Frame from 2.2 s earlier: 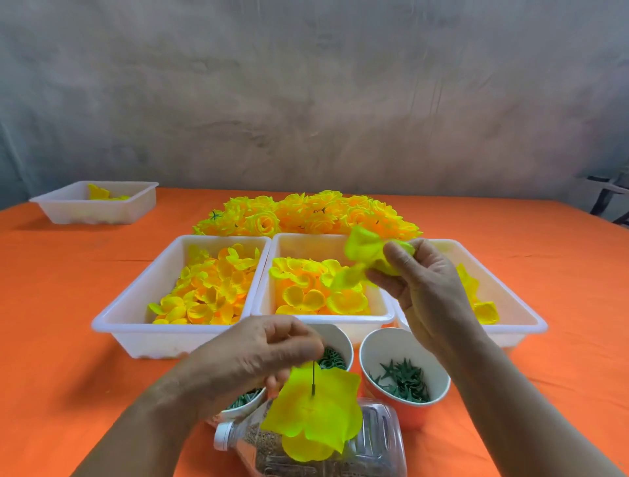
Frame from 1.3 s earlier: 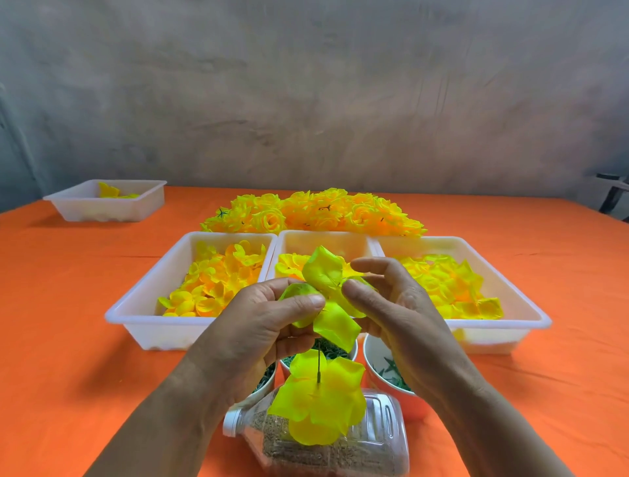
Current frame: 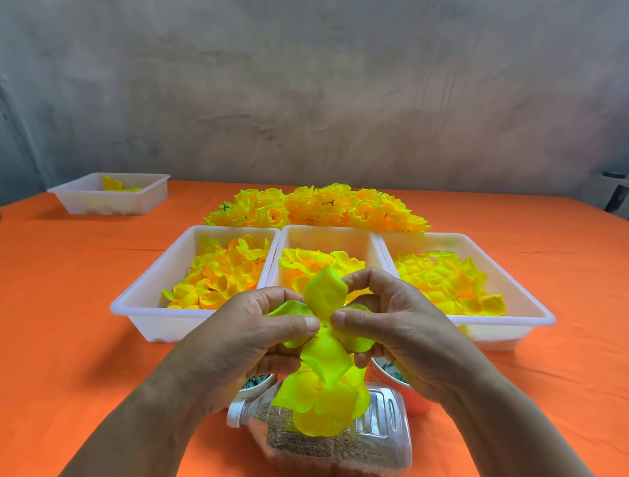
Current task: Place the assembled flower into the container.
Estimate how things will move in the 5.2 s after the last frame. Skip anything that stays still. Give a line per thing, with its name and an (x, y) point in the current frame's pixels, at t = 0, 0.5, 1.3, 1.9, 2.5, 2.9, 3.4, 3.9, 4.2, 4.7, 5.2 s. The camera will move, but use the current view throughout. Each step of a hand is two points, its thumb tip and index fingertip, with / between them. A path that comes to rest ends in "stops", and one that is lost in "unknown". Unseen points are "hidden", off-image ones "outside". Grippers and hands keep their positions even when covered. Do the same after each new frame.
yellow artificial flower head: (321, 403) (321, 403) (321, 403) (321, 403) (321, 403) (321, 403) (321, 403) (321, 403) (329, 396) (340, 399) (338, 404)
yellow fabric petal layer: (325, 324) (325, 348) (324, 335) (324, 339) (323, 352) (324, 358) (325, 364) (323, 380) (323, 381) (331, 389) (332, 388)
left hand: (320, 331)/(318, 306) (330, 351)/(327, 329) (319, 338)/(329, 321) (326, 332)/(326, 322) (320, 345)/(320, 326) (315, 358)/(324, 326) (320, 361)/(309, 335) (309, 373)/(306, 352) (314, 375)/(303, 349) (347, 374)/(344, 363) (341, 380)/(340, 375)
right hand: (329, 320)/(331, 295) (325, 338)/(328, 316) (324, 324)/(326, 306) (321, 327)/(323, 305) (326, 309)/(328, 302) (332, 325)/(336, 300) (331, 354)/(330, 305) (330, 372)/(326, 325) (330, 377)/(326, 329) (338, 354)/(339, 347) (343, 354)/(344, 354)

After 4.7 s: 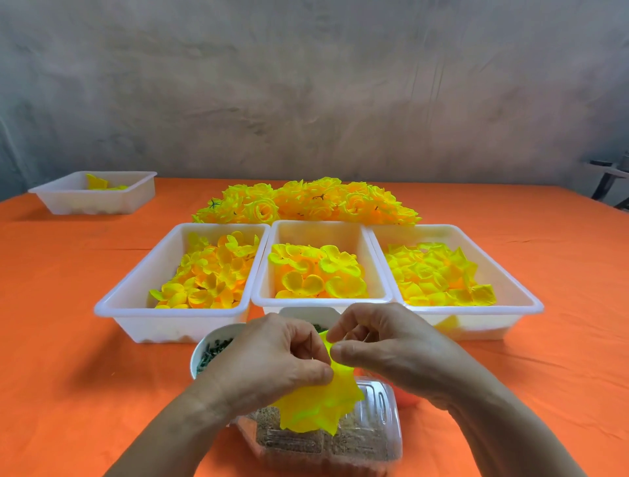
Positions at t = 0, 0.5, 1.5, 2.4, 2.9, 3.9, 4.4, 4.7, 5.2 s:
yellow fabric petal layer: (319, 386) (321, 383) (325, 378) (321, 385) (319, 366) (316, 362) (316, 363) (324, 376) (317, 391)
left hand: (335, 369)/(333, 359) (331, 375)/(329, 370) (328, 370)/(320, 367) (316, 377)/(317, 368) (329, 412)/(320, 358) (295, 385)/(306, 375) (303, 376)/(307, 368) unknown
right hand: (326, 349)/(327, 343) (332, 350)/(332, 349) (346, 334)/(339, 321) (333, 396)/(313, 364) (321, 348)/(348, 365) (328, 354)/(334, 354) (333, 363)/(353, 375) (358, 378)/(325, 355) (366, 377)/(323, 383)

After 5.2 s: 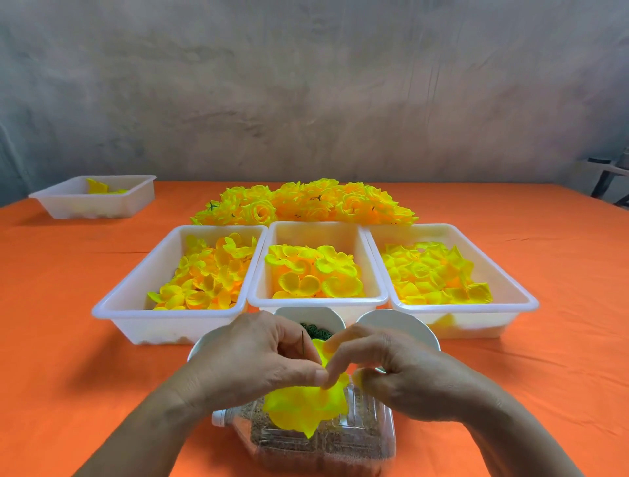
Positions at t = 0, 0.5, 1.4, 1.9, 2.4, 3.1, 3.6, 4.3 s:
yellow fabric petal layer: hidden hidden hidden hidden (426, 274) (361, 266) (328, 296) (330, 294)
left hand: (334, 378)/(324, 365) (332, 385)/(324, 369) (343, 384)/(344, 376) (347, 406)/(343, 384) (348, 402)/(339, 382) stops
right hand: (359, 375)/(316, 380) (348, 367)/(323, 375) (407, 274)/(393, 268) (420, 279)/(422, 261) (424, 267)/(421, 265) (368, 269)/(376, 239) (337, 299)/(337, 268) (334, 299)/(330, 257)

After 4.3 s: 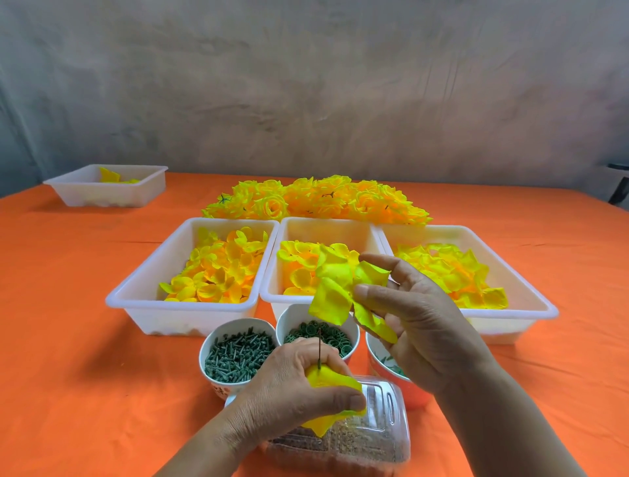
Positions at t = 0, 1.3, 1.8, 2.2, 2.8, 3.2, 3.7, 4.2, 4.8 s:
yellow artificial flower head: (328, 395) (330, 406) (328, 417) (323, 415) (316, 410) (319, 403) (328, 402) (333, 397) (332, 392)
yellow fabric petal layer: (350, 293) (317, 333) (321, 353) (317, 365) (314, 376) (319, 378) (321, 369) (326, 366) (322, 363)
left hand: (368, 405)/(353, 379) (362, 396)/(353, 364) (362, 398)/(355, 353) unknown
right hand: (356, 299)/(351, 255) (310, 322)/(312, 275) (312, 321)/(299, 329) (321, 357)/(311, 356) (315, 364)/(306, 358) (320, 349)/(309, 359) (320, 347)/(308, 335) (322, 345)/(313, 309) (313, 346)/(314, 300)

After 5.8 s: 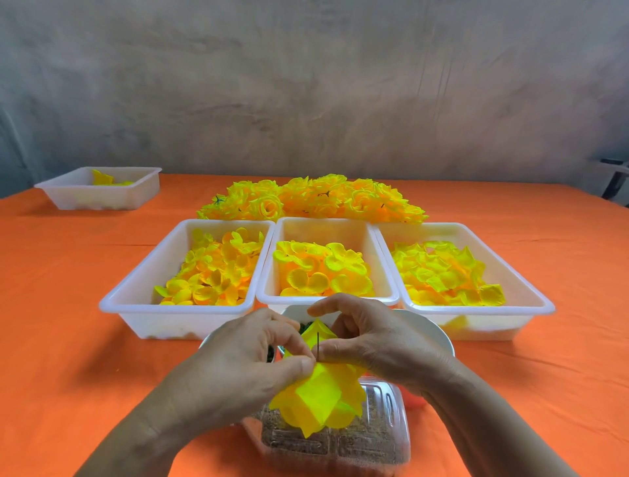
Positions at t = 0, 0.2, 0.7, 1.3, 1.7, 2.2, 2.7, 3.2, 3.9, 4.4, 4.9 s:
green plastic calyx: hidden hidden hidden hidden hidden hidden hidden (388, 341) (317, 320) (316, 336) (308, 334)
left hand: (324, 357)/(322, 358) (338, 366)/(323, 349) (331, 387)/(323, 366) (333, 379)/(345, 346) (346, 372)/(340, 358) (350, 382)/(346, 359) (350, 398)/(345, 365) (349, 396)/(341, 364) stops
right hand: (307, 349)/(305, 315) (308, 348)/(305, 312) (314, 350)/(310, 322) (394, 303)/(385, 297) (407, 331)/(401, 332) (403, 338)/(397, 329) (387, 344)/(395, 344) (389, 327)/(399, 334) (324, 306)/(336, 314) (331, 340)/(327, 335) (319, 331)/(319, 321)

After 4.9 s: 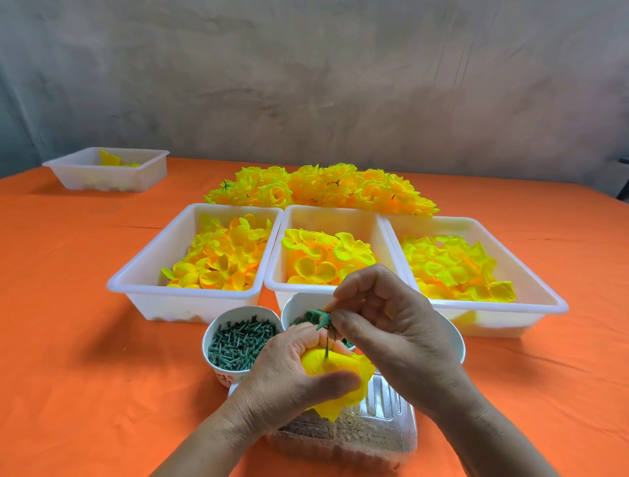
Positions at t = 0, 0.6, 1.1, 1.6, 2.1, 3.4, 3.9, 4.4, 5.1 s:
yellow artificial flower head: (335, 382) (334, 381) (333, 382) (333, 383) (332, 389) (330, 385) (327, 390) stops
green plastic calyx: (322, 320) (319, 321) (322, 340) (324, 353) (321, 358) (326, 358) (329, 363) stops
left hand: (360, 380)/(353, 351) (359, 376)/(356, 344) (360, 377)/(356, 350) (360, 378)/(351, 351) (358, 387)/(357, 346) (356, 383)/(355, 343) (321, 360)/(329, 357) (319, 368)/(329, 356) (315, 363)/(326, 344)
right hand: (333, 317)/(335, 307) (325, 326)/(320, 292) (328, 344)/(321, 299) (328, 336)/(319, 326) (320, 361)/(315, 349) (334, 347)/(319, 347) (332, 354)/(319, 356) (330, 356)/(322, 358) (333, 361)/(325, 355)

